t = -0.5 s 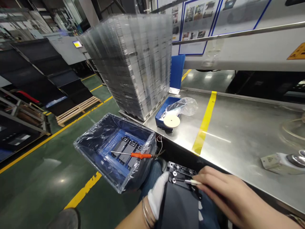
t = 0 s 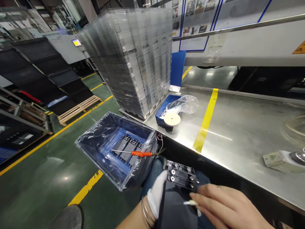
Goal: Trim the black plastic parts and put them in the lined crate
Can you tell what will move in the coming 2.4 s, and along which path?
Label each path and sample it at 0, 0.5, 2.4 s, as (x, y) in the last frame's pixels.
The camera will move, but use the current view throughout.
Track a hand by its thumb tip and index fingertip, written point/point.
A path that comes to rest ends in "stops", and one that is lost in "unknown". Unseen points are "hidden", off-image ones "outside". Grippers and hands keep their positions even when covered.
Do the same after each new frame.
black plastic housing: hidden (178, 198) (171, 177)
small trimming knife: (192, 203) (191, 184) (189, 168)
right hand: (206, 200)/(189, 193) (207, 192)/(193, 184) (198, 173)/(189, 166)

